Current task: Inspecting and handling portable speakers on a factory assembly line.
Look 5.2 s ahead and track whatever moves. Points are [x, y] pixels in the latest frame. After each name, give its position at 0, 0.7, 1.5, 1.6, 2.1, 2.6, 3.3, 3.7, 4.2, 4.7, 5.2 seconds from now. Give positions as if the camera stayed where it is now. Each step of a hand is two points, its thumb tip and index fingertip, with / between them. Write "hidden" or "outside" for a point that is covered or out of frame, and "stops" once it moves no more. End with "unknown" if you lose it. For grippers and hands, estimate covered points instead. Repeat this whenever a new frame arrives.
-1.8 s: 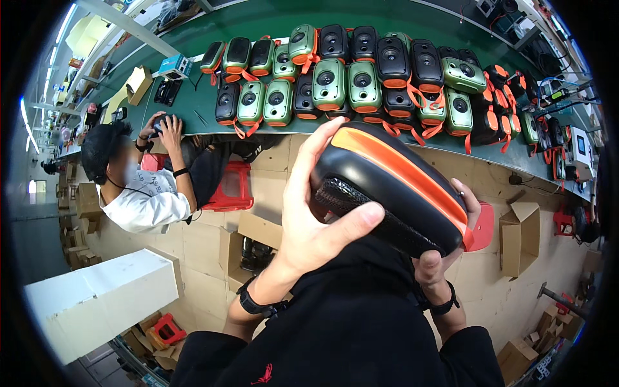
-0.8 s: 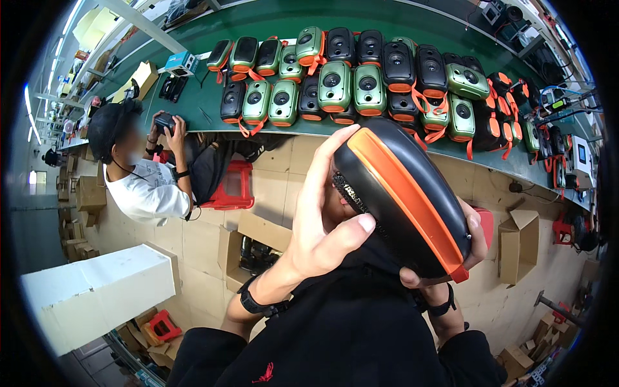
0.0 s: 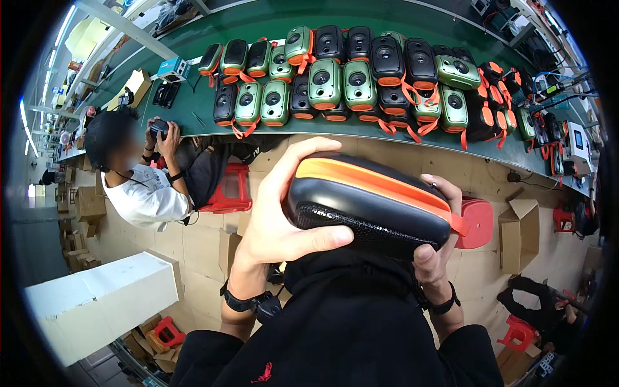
black speaker with orange trim and strap: [369, 203] [357, 267] [355, 254] [359, 256] [368, 248] [368, 257] [362, 252] [360, 243] [351, 193] [278, 205] [282, 243]
black mesh speaker grille: [360, 232] [357, 292] [353, 274] [356, 277] [361, 276] [365, 275] [356, 268] [353, 256] [322, 199] [258, 218] [264, 245]
left hand: [348, 236]/[333, 143] [339, 298]/[340, 239] [348, 282]/[347, 229] [349, 283]/[350, 227] [361, 273]/[360, 227] [360, 278]/[362, 231] [347, 275]/[365, 223] [347, 262]/[347, 204] [341, 216]/[306, 145] [272, 234]/[239, 176] [277, 264]/[262, 203]
right hand: [418, 252]/[433, 174] [379, 295]/[380, 241] [365, 279]/[363, 228] [366, 279]/[364, 228] [371, 271]/[370, 226] [375, 281]/[373, 233] [375, 277]/[375, 224] [376, 273]/[379, 219] [360, 249]/[383, 176] [303, 257]/[307, 184] [290, 269]/[298, 203]

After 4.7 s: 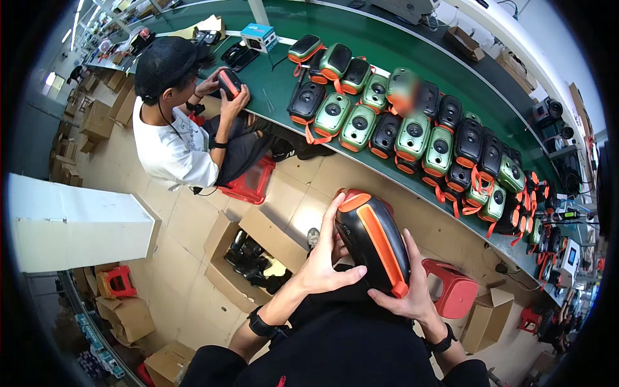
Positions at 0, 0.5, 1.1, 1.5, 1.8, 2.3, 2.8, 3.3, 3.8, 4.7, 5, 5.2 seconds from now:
black speaker with orange trim and strap: [372, 242] [353, 275] [366, 272] [378, 277] [377, 280] [382, 282] [375, 282] [372, 279] [380, 281] [424, 283] [448, 278] [461, 261]
black mesh speaker grille: [346, 247] [329, 271] [346, 270] [359, 270] [359, 276] [358, 280] [357, 273] [352, 265] [357, 269] [430, 273] [466, 267] [472, 249]
left hand: [367, 270]/[339, 196] [342, 293]/[349, 232] [353, 291]/[359, 227] [368, 292]/[380, 248] [366, 278]/[369, 250] [357, 277]/[357, 270] [364, 259]/[377, 243] [370, 252]/[368, 241] [365, 264]/[372, 246] [408, 287]/[430, 255] [440, 287]/[455, 249] [454, 269]/[462, 237]
right hand: [371, 293]/[403, 232] [351, 300]/[378, 242] [361, 295]/[390, 240] [388, 284]/[389, 240] [371, 281]/[395, 239] [375, 285]/[407, 244] [378, 268]/[389, 245] [372, 268]/[390, 241] [377, 279]/[412, 247] [398, 302]/[450, 270] [420, 299]/[463, 264] [438, 287]/[473, 247]

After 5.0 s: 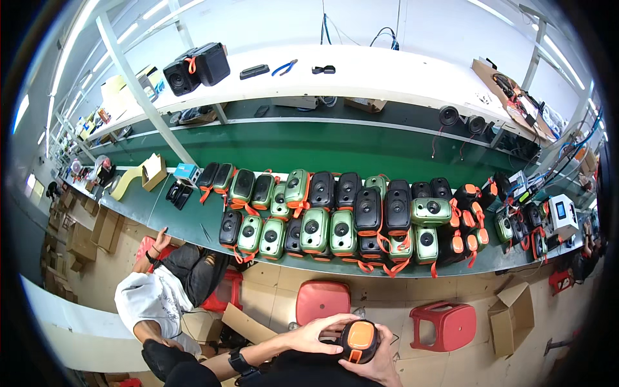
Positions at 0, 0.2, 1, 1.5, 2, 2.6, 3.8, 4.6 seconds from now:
black speaker with orange trim and strap: [359, 342] [371, 322] [266, 266] [285, 257] [314, 262] [320, 274] [368, 308] [318, 315]
black mesh speaker grille: [338, 337] [348, 320] [241, 256] [258, 239] [276, 219] [276, 128] [289, 113] hidden
left hand: [342, 352]/[357, 317] [356, 335]/[366, 303] [262, 282]/[283, 250] [276, 276]/[298, 251] [285, 223]/[295, 211] [266, 161]/[276, 160] [301, 179]/[300, 179] [290, 140]/[288, 135]
right hand: [341, 363]/[377, 325] [357, 350]/[385, 307] [276, 304]/[291, 258] [284, 298]/[318, 262] [311, 275]/[356, 258] [317, 288]/[361, 271] [391, 319]/[386, 309] [335, 344]/[344, 348]

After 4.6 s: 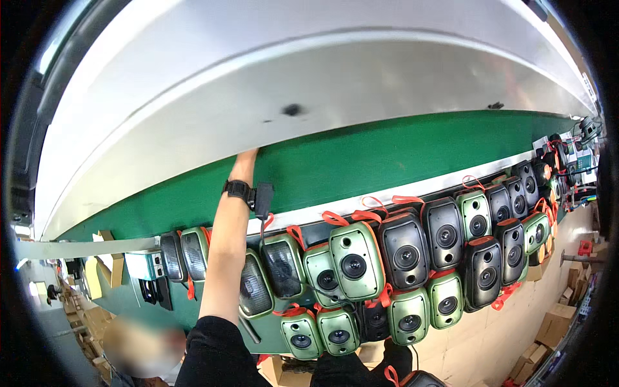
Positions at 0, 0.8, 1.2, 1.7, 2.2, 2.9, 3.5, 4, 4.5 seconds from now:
black speaker with orange trim and strap: [422, 380] outside [267, 364] [270, 327] [270, 327] [270, 327] [270, 327] [270, 327] hidden
red plastic stool: [393, 324] [393, 324] [393, 324] [376, 322] [379, 316] [372, 351] stops
black mesh speaker grille: hidden hidden hidden hidden hidden hidden hidden [307, 371] [327, 336]
left hand: [276, 126]/[267, 118] outside/[370, 374] [262, 358]/[257, 349] [370, 329]/[359, 318] [380, 329]/[381, 311] [336, 354]/[335, 356] [342, 351]/[343, 352] [310, 369]/[304, 367] [328, 341]/[323, 338]
right hand: outside/[445, 385] outside/[424, 366] [472, 351]/[469, 344] [442, 333]/[438, 328] [421, 316]/[415, 311] [407, 292]/[405, 288] [382, 335]/[375, 332] [367, 339]/[373, 333] [364, 336]/[369, 333]

